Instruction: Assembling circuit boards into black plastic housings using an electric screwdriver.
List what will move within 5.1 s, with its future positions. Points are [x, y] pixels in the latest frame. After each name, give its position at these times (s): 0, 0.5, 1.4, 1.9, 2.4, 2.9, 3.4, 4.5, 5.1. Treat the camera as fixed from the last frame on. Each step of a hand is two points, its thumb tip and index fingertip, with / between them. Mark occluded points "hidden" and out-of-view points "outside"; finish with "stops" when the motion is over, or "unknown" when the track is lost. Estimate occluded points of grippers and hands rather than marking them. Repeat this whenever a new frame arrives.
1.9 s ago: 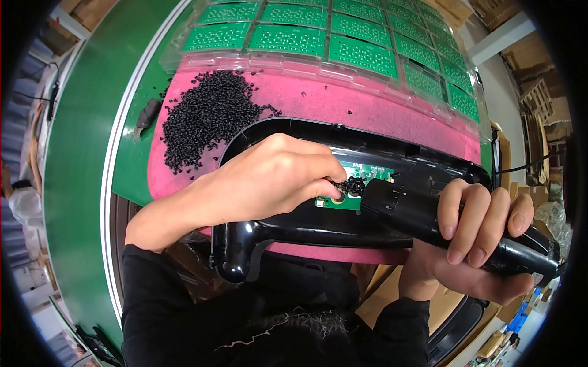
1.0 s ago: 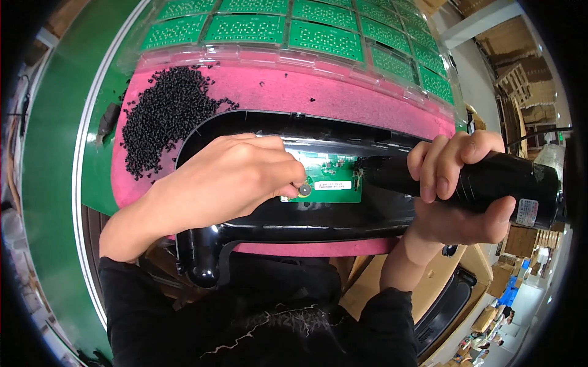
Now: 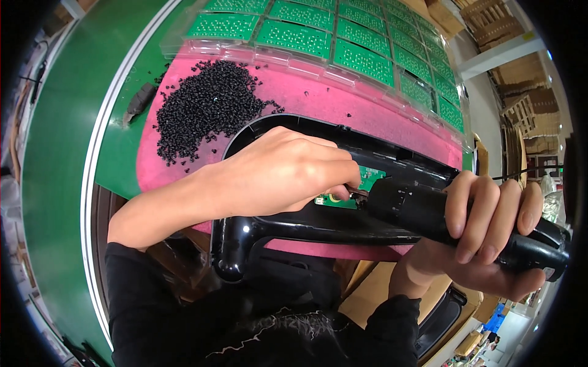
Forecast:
black electric screwdriver: [459, 223] [448, 198] [447, 192] [452, 204] [441, 203] [441, 208] [442, 213] [475, 234] [467, 222]
left hand: [336, 197]/[339, 183] [335, 161]/[335, 153] [319, 173]/[319, 164] [335, 185]/[335, 169] [329, 206]/[333, 183] [328, 193]/[332, 180] [325, 184]/[327, 177] [338, 211]/[355, 164] [311, 199]/[336, 171]
right hand: [531, 296]/[527, 224] [514, 268]/[482, 177] [527, 233]/[491, 172] [534, 241]/[505, 181] [510, 241]/[455, 173] [487, 274]/[441, 179] [431, 296]/[402, 180] [528, 292]/[519, 225] [506, 259]/[482, 201]

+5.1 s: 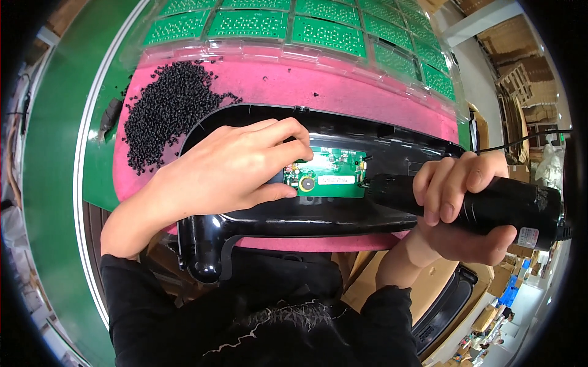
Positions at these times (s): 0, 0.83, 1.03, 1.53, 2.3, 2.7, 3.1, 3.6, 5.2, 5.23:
black electric screwdriver: [464, 202] [439, 104] [443, 119] stops
black plastic housing: [326, 179] [335, 197] [379, 185] [46, 139] [28, 217] stops
black plastic housing: hidden hidden hidden [414, 275] [484, 295] [411, 212] [355, 188] [340, 171] [331, 175] [331, 175]
green circuit board: [325, 172] [317, 205] [317, 200] [13, 140] [38, 242] stops
green circuit board: hidden hidden hidden hidden hidden hidden hidden [386, 28] [331, 171] [331, 171]
left hand: [281, 191]/[303, 157] [255, 157]/[242, 144] [230, 150]/[229, 135] [17, 212]/[16, 198] [53, 148]/[62, 122] [313, 178]/[329, 122] [294, 143]/[292, 129] [282, 108]/[274, 99] [284, 196]/[298, 140] [285, 196]/[296, 140]
right hand: [512, 254]/[477, 178] [493, 122]/[485, 115] [536, 185]/[539, 172] [415, 256]/[428, 257] [496, 309]/[494, 306] [476, 255]/[472, 260] [440, 138]/[451, 116] [393, 41]/outside [367, 197]/[373, 149] [367, 197]/[372, 150]

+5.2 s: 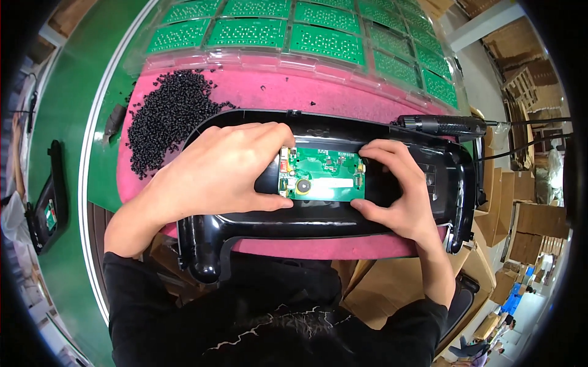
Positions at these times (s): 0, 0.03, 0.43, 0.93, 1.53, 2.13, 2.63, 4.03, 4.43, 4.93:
black electric screwdriver: [441, 126] [441, 126] [441, 126] [441, 126] [446, 114] [460, 150] [438, 192] [444, 146] [441, 177] [413, 202]
left hand: [277, 197]/[291, 144] [278, 198]/[290, 144] [276, 196]/[284, 145] [284, 195]/[288, 143] [222, 81]/[215, 76] [293, 166]/[288, 149] [296, 177]/[295, 160] [278, 180]/[278, 168] [289, 185]/[286, 172] [286, 182]/[286, 164]
right hand: [361, 202]/[367, 155] [360, 202]/[366, 155] [359, 199]/[364, 153] [364, 201]/[368, 149] [472, 108]/[486, 96] [544, 146]/[526, 80] [527, 241]/[524, 150] [424, 138]/[418, 98] [499, 201]/[492, 145] [460, 270]/[484, 187]

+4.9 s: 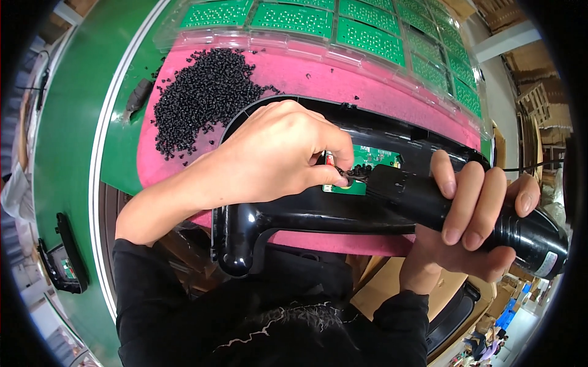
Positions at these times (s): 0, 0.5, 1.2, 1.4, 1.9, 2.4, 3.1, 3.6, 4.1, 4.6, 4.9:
black electric screwdriver: [464, 213] [454, 215] [457, 194] [449, 186] [439, 143] [469, 185] [439, 190] [441, 218] [479, 223] [474, 230] [494, 222]
left hand: [332, 182]/[334, 163] [334, 181]/[334, 163] [340, 126]/[336, 120] [336, 128]/[330, 123] [327, 146]/[327, 135] [345, 160]/[345, 146] [337, 145]/[314, 143] [336, 166]/[331, 152] [346, 189]/[343, 173] [340, 203]/[345, 184] [329, 189]/[353, 153]
right hand: [504, 274]/[524, 208] [492, 291]/[521, 218] [477, 233]/[496, 154] [462, 240]/[490, 122] [415, 188]/[423, 51] [522, 259]/[535, 146] [439, 283]/[455, 133] [421, 302]/[475, 149] [509, 305]/[554, 179] [496, 313]/[551, 195] [521, 280]/[523, 197]

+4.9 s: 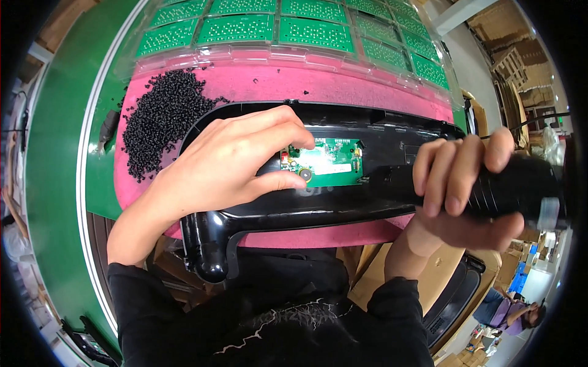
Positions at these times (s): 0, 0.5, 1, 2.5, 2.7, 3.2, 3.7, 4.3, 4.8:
black electric screwdriver: [469, 186] [457, 163] [455, 125] [425, 100] stops
black plastic housing: [323, 168] [323, 168] [326, 168] [43, 193] [41, 197] [45, 257] stops
black plastic housing: hidden hidden hidden [421, 259] [425, 284] [410, 263] [359, 201] [346, 187] [333, 185]
green circuit board: [322, 162] [322, 162] [319, 162] hidden [46, 201] [48, 266] stops
green circuit board: hidden hidden [321, 32] [321, 32] [321, 32] [321, 32] [321, 32] [323, 34] [362, 77]
left hand: [289, 186]/[304, 145] [284, 178]/[296, 148] [252, 119]/[257, 96] [39, 225]/[43, 209] [41, 207]/[46, 192] [58, 200]/[48, 180] [327, 164]/[329, 118] [302, 137]/[292, 125] [317, 161]/[319, 47]
right hand: [515, 246]/[497, 150] [495, 201]/[445, 119] [495, 109]/[450, 77] [412, 256]/[426, 252] [420, 267]/[432, 262] unknown

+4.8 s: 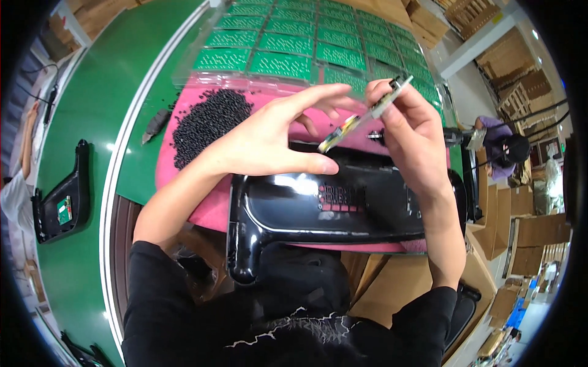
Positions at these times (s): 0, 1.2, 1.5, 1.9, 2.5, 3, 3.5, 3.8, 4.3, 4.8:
black electric screwdriver: [424, 138] [424, 138] [424, 138] [424, 138] [424, 138] [423, 117] [403, 112] [416, 134] [414, 149] [406, 156]
green circuit board: [366, 114] [344, 190] [341, 190] [340, 190] [334, 186] stops
left hand: [334, 166]/[341, 93] [309, 211]/[324, 167] [305, 209]/[323, 169] [302, 212]/[318, 172] [308, 153]/[312, 128] [260, 124]/[260, 114] [314, 166]/[300, 161] [320, 149]/[315, 141] [318, 162]/[320, 149] [320, 180]/[321, 153]
right hand: [382, 101]/[372, 89] [372, 219]/[380, 177] [368, 216]/[375, 177] [366, 217]/[371, 178] [446, 162]/[458, 139] [446, 98]/[466, 94] [396, 98]/[401, 85] [463, 121]/[457, 105] [463, 149]/[460, 123] [454, 167]/[452, 130]

